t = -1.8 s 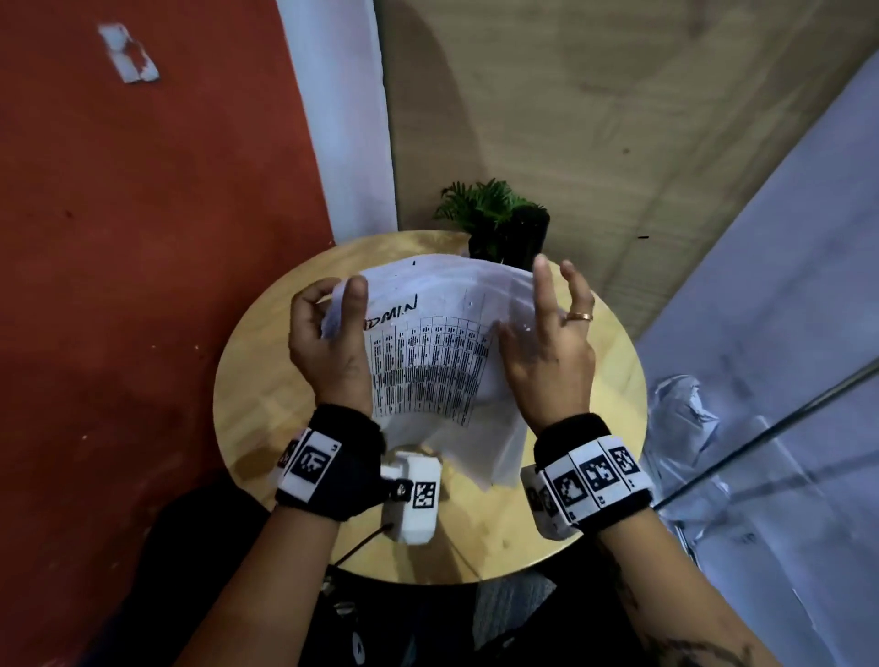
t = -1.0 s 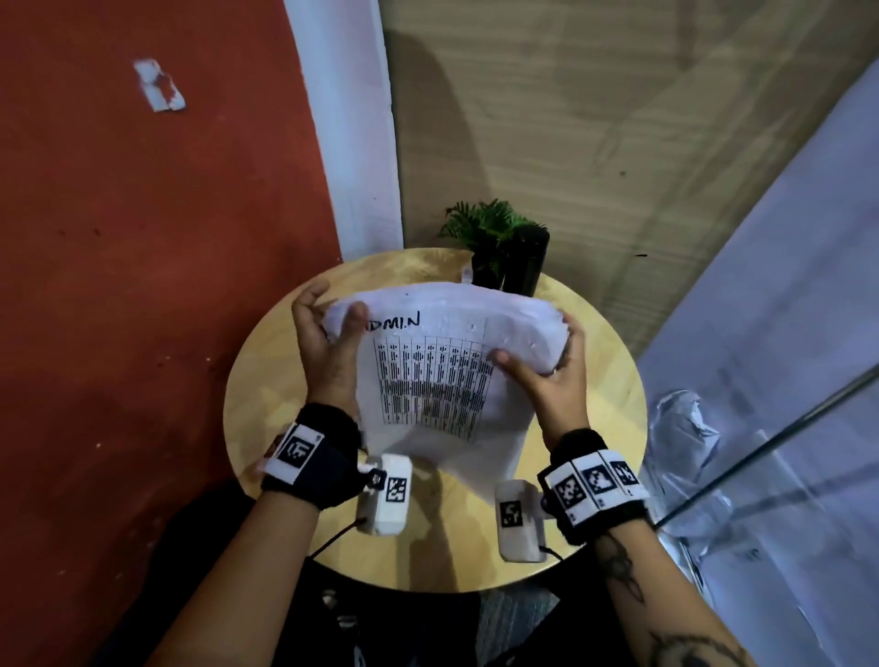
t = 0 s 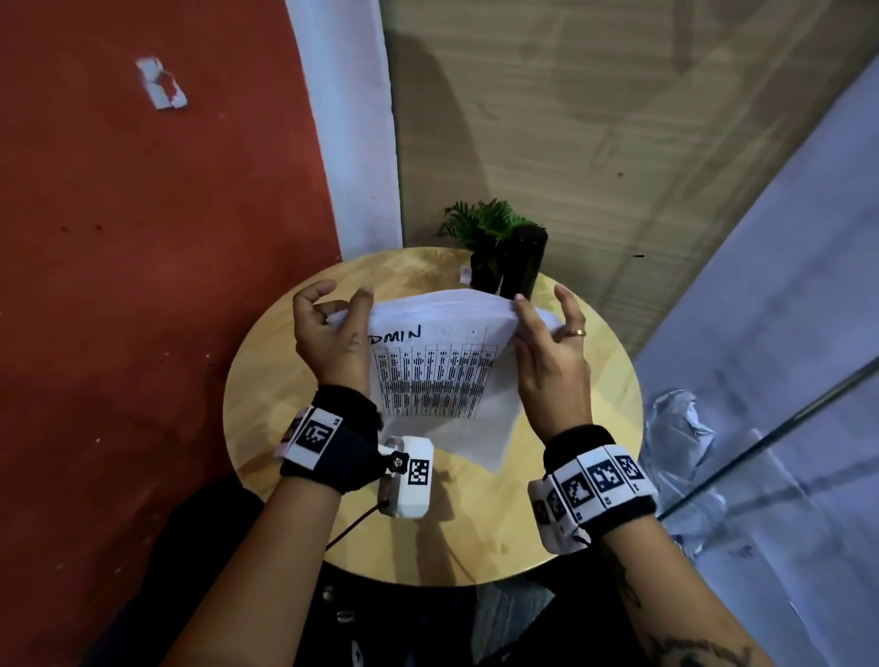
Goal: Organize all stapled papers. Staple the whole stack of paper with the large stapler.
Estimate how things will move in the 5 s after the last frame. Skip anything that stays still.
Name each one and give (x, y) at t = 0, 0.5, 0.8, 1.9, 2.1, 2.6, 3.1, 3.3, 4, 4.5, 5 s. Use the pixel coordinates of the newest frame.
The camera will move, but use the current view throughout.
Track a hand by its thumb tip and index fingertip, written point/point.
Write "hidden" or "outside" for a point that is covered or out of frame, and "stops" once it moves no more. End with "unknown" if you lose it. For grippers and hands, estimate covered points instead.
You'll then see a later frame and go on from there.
paper set marked ADMIN: (439, 374) (440, 368) (447, 352) (423, 361) (422, 363) (429, 370) (420, 350) (402, 413) (370, 441) (374, 446) (393, 433)
red and silver stapler: hidden hidden hidden hidden hidden hidden hidden hidden (447, 350) (445, 350) (488, 411)
left hand: (363, 283)/(335, 285) (396, 351)/(363, 315) (395, 330)/(380, 332) (349, 291)/(324, 289) (345, 282)/(329, 287) (389, 353)/(343, 328) (360, 351)/(351, 328) (357, 386)/(347, 362) (322, 415)/(300, 415) (323, 419)/(297, 419) (345, 405)/(335, 392)
right hand: (520, 334)/(513, 296) (512, 345)/(518, 335) (510, 337)/(512, 337) (481, 326)/(538, 266) (487, 333)/(498, 283) (492, 373)/(521, 334) (494, 363)/(493, 357) (477, 401)/(485, 386) (443, 425)/(440, 420) (435, 354)/(445, 337) (478, 401)/(486, 417)

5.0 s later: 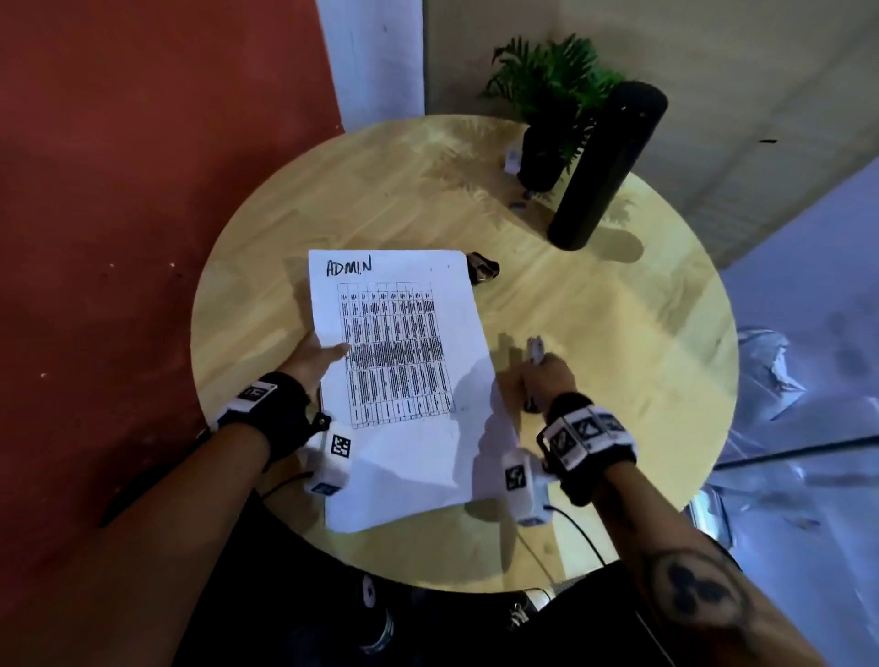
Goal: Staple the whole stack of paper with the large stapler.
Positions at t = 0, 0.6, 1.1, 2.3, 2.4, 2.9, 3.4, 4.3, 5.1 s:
paper set marked ADMIN: (407, 381) (419, 382) (437, 377) (434, 379) (436, 374) (433, 378) (443, 348) (463, 399) (470, 401)
red and silver stapler: (534, 366) (503, 379) (522, 385) (520, 384) (521, 384) (519, 384) (575, 347) (643, 401) (705, 369)
left hand: (345, 346)/(332, 325) (359, 355)/(332, 333) (374, 346)/(352, 325) (368, 333)/(363, 329) (371, 329)/(367, 347) (382, 336)/(388, 360) (397, 348)/(399, 348) (286, 260)/(285, 239) (313, 278)/(291, 264)
right hand: (520, 350)/(527, 367) (495, 383)/(505, 387) (514, 384)/(528, 386) (514, 393)/(527, 388) (514, 394)/(528, 387) (514, 394)/(527, 387) (534, 346)/(556, 351) (580, 367)/(616, 387) (629, 321)/(666, 334)

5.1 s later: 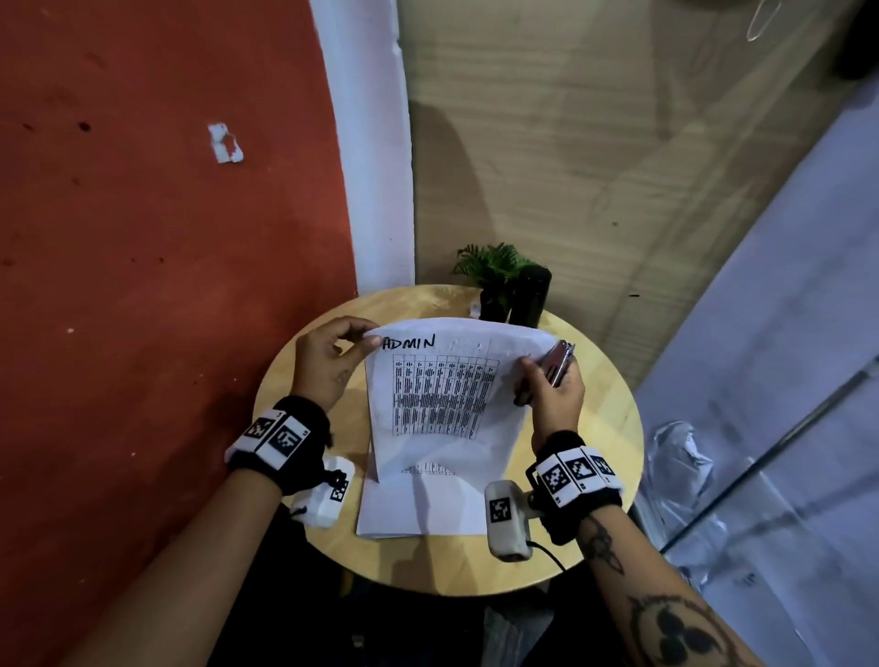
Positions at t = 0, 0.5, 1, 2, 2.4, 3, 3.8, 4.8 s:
paper set marked ADMIN: (450, 396) (447, 394) (435, 394) (453, 386) (458, 379) (453, 370) (434, 388) (382, 360)
red and silver stapler: (549, 370) (557, 351) (453, 309) (418, 289) (393, 290) (372, 304) (569, 342) (483, 330)
left hand: (381, 338)/(378, 327) (366, 336)/(364, 330) (371, 344)/(371, 337) (368, 345)/(367, 334) (364, 347)/(365, 333) (375, 348)/(381, 333) (372, 342)/(367, 343) (338, 377)/(331, 356)
right hand: (522, 359)/(537, 362) (530, 336)/(547, 341) (467, 278)/(440, 291) (405, 271)/(411, 284) (374, 286)/(397, 284) (346, 292)/(371, 305) (541, 321)/(553, 320) (462, 329)/(468, 326)

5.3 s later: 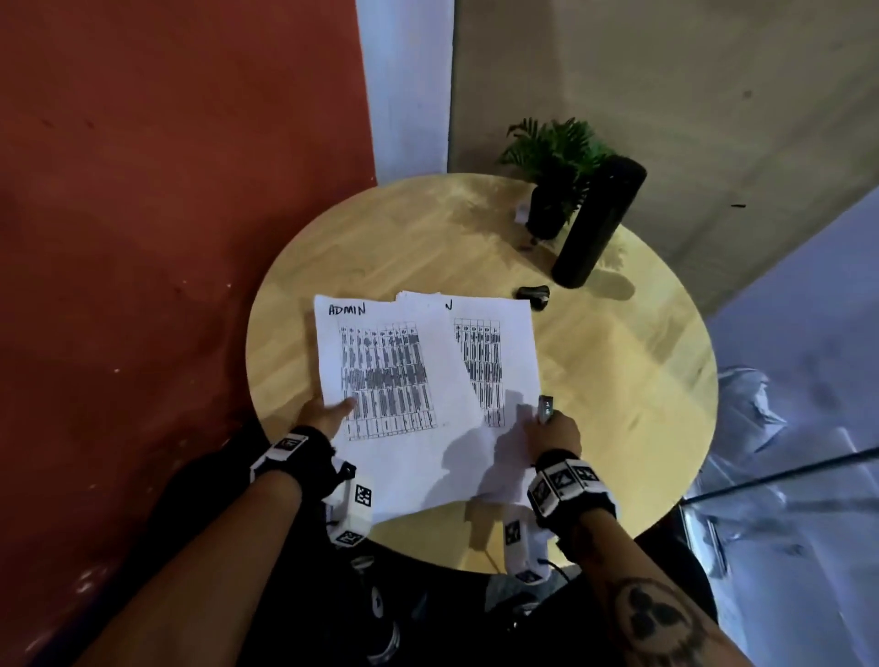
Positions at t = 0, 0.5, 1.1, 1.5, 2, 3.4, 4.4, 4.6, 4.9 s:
paper set marked ADMIN: (401, 402) (483, 405) (373, 371) (335, 367) stops
paper set marked ADMIN: (492, 382) (570, 402) (534, 407) (534, 407) (534, 405) (589, 319) (580, 357) (566, 357) (610, 348)
red and silver stapler: (545, 411) (611, 436) (610, 443) (610, 443) (607, 443) (682, 383) (782, 350) (780, 283) (593, 232)
left hand: (356, 397)/(331, 402) (439, 394)/(410, 395) (328, 345)/(288, 325) (487, 376)/(454, 368) (506, 367)/(469, 369) (504, 323)/(503, 306) (488, 269)/(490, 260) (495, 274)/(498, 271) (493, 281)/(497, 260)
right hand: (530, 417)/(537, 427) (596, 444)/(603, 452) (598, 452)/(612, 452) (597, 458)/(608, 453) (594, 451)/(607, 450) (659, 364)/(691, 400) (750, 315)/(772, 330) (835, 226)/(781, 250) (595, 202)/(581, 214)

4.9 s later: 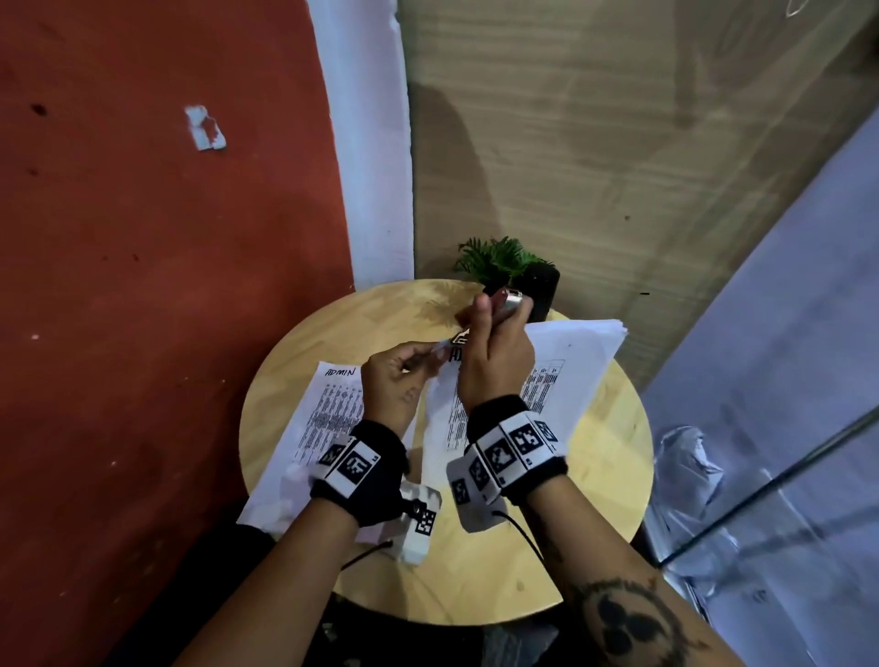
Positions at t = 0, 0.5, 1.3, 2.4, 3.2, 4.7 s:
paper set marked ADMIN: (533, 395) (527, 391) (504, 404) (494, 405) (491, 394) (354, 452)
red and silver stapler: (496, 312) (474, 314) (483, 308) (594, 382) (573, 445) (416, 439)
left hand: (443, 351)/(445, 336) (440, 361)/(446, 335) (468, 360)/(472, 358) (448, 331)/(443, 321) (422, 375)/(421, 365) (301, 447)/(280, 442)
right hand: (489, 295)/(491, 303) (450, 301)/(473, 311) (462, 292)/(475, 312) (564, 383)/(577, 376) (552, 442)/(564, 443) (403, 449)/(411, 457)

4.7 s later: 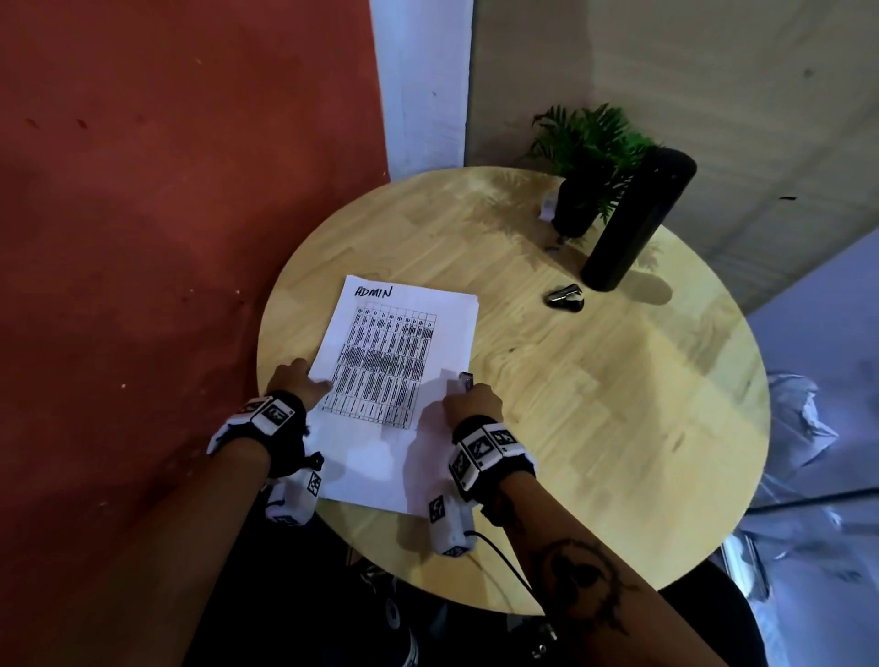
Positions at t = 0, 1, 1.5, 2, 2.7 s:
paper set marked ADMIN: (390, 391) (510, 422) (519, 421) stops
red and silver stapler: (466, 384) (631, 432) (534, 396) (520, 394) (520, 394)
left hand: (328, 383)/(304, 374) (450, 404)/(426, 391) (489, 459)/(494, 399) (490, 458)/(494, 399) (486, 492)/(478, 441)
right hand: (450, 396)/(458, 403) (617, 430)/(629, 439) (529, 391)/(543, 388) (515, 381)/(543, 372) unknown

